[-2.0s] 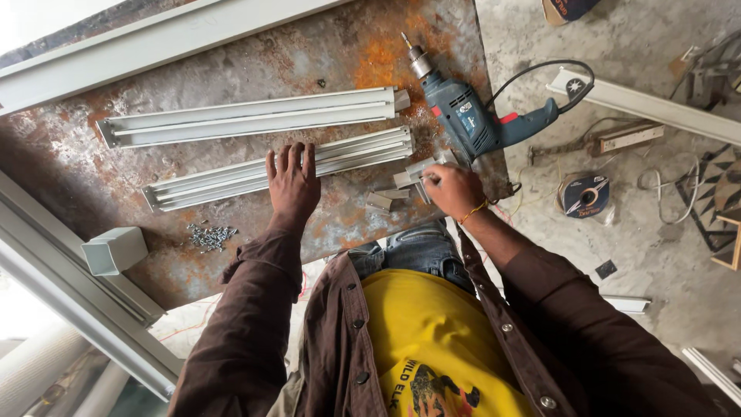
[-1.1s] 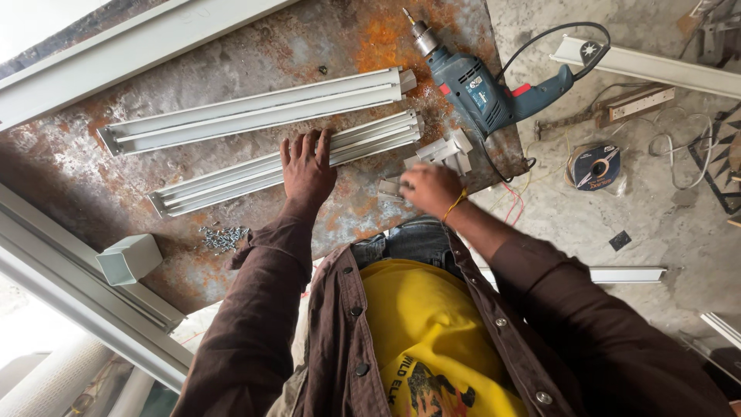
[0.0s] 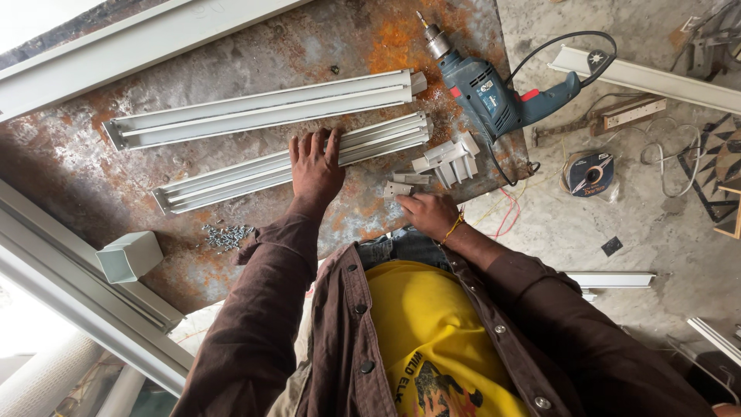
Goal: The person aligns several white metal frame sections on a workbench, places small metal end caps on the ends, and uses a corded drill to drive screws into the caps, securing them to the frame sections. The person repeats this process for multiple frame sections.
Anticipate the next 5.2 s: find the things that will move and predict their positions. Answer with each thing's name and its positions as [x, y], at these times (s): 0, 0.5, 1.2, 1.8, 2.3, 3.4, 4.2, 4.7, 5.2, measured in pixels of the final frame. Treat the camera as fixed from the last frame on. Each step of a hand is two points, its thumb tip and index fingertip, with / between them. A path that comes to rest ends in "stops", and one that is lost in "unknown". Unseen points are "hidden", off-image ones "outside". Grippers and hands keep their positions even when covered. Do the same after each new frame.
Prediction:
blue corded drill: [484, 97] [484, 97] [484, 97] [484, 97] [484, 97] [472, 76] [560, 211] [531, 247] [531, 265]
small metal end cap: hidden [446, 161] [435, 130] [431, 132] [428, 132] stops
left hand: [341, 165]/[337, 127] [343, 168]/[339, 130] [340, 170]/[338, 134] [340, 168]/[339, 133] [343, 169]/[342, 132] [269, 238]/[257, 238] [237, 234]/[230, 229] [242, 235]/[237, 231] [215, 256]/[213, 255]
right hand: [404, 209]/[399, 198] [447, 169]/[454, 148] [438, 129]/[440, 113] [440, 129]/[437, 119] [436, 130]/[433, 119] [453, 95]/[482, 47] [540, 217]/[568, 188] [521, 269]/[533, 244] [531, 285]/[515, 244]

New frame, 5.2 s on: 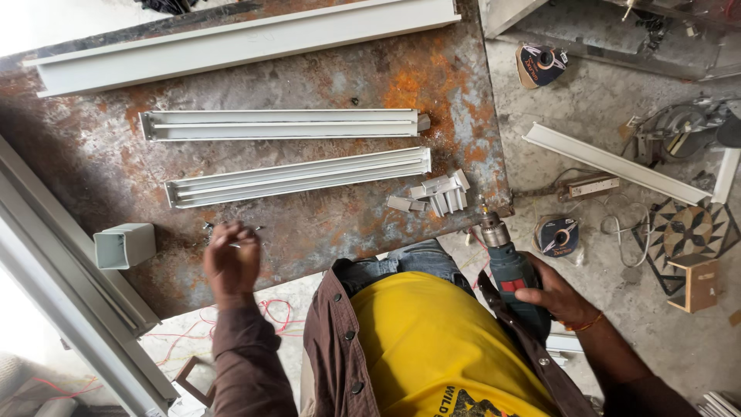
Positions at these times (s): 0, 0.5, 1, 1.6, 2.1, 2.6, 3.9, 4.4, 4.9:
blue corded drill: [515, 281] [480, 280] [478, 286] [475, 279] [483, 272] [541, 243] [512, 180] [490, 185] [490, 188]
small metal screw: [236, 244] [409, 195] [401, 198] [401, 201] [398, 207] [458, 166] hidden hidden hidden
left hand: [225, 236]/[223, 236] [394, 195]/[402, 194] [391, 193]/[397, 199] [394, 197]/[398, 201] [394, 201]/[396, 209] [422, 197]/[402, 176] [451, 172]/[427, 155] [438, 164]/[428, 159] [432, 162]/[427, 158]
right hand: [519, 291]/[502, 260] [501, 292]/[478, 244] [497, 287]/[466, 251] [493, 262]/[474, 263] [511, 314]/[503, 290] [557, 284]/[546, 259] [533, 210]/[526, 152] [509, 217]/[485, 149] [515, 229]/[482, 152]

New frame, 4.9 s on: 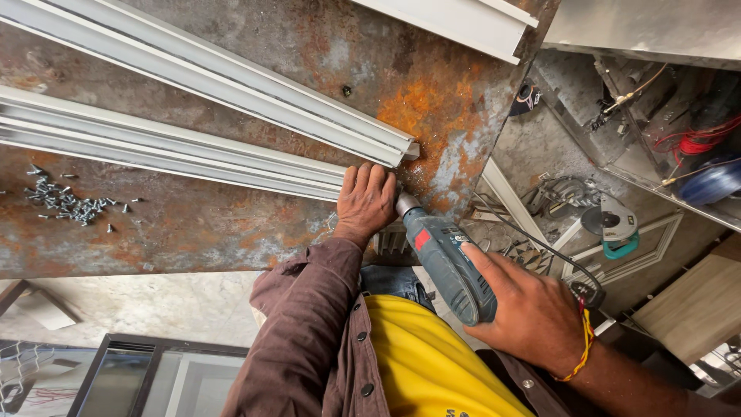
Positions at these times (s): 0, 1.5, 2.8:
blue corded drill: [448, 264] [500, 296] [450, 331]
left hand: [391, 187]/[388, 179] [399, 209]/[378, 165] [359, 191]/[361, 189]
right hand: [463, 330]/[465, 238] [502, 342]/[522, 277] [445, 380]/[465, 328]

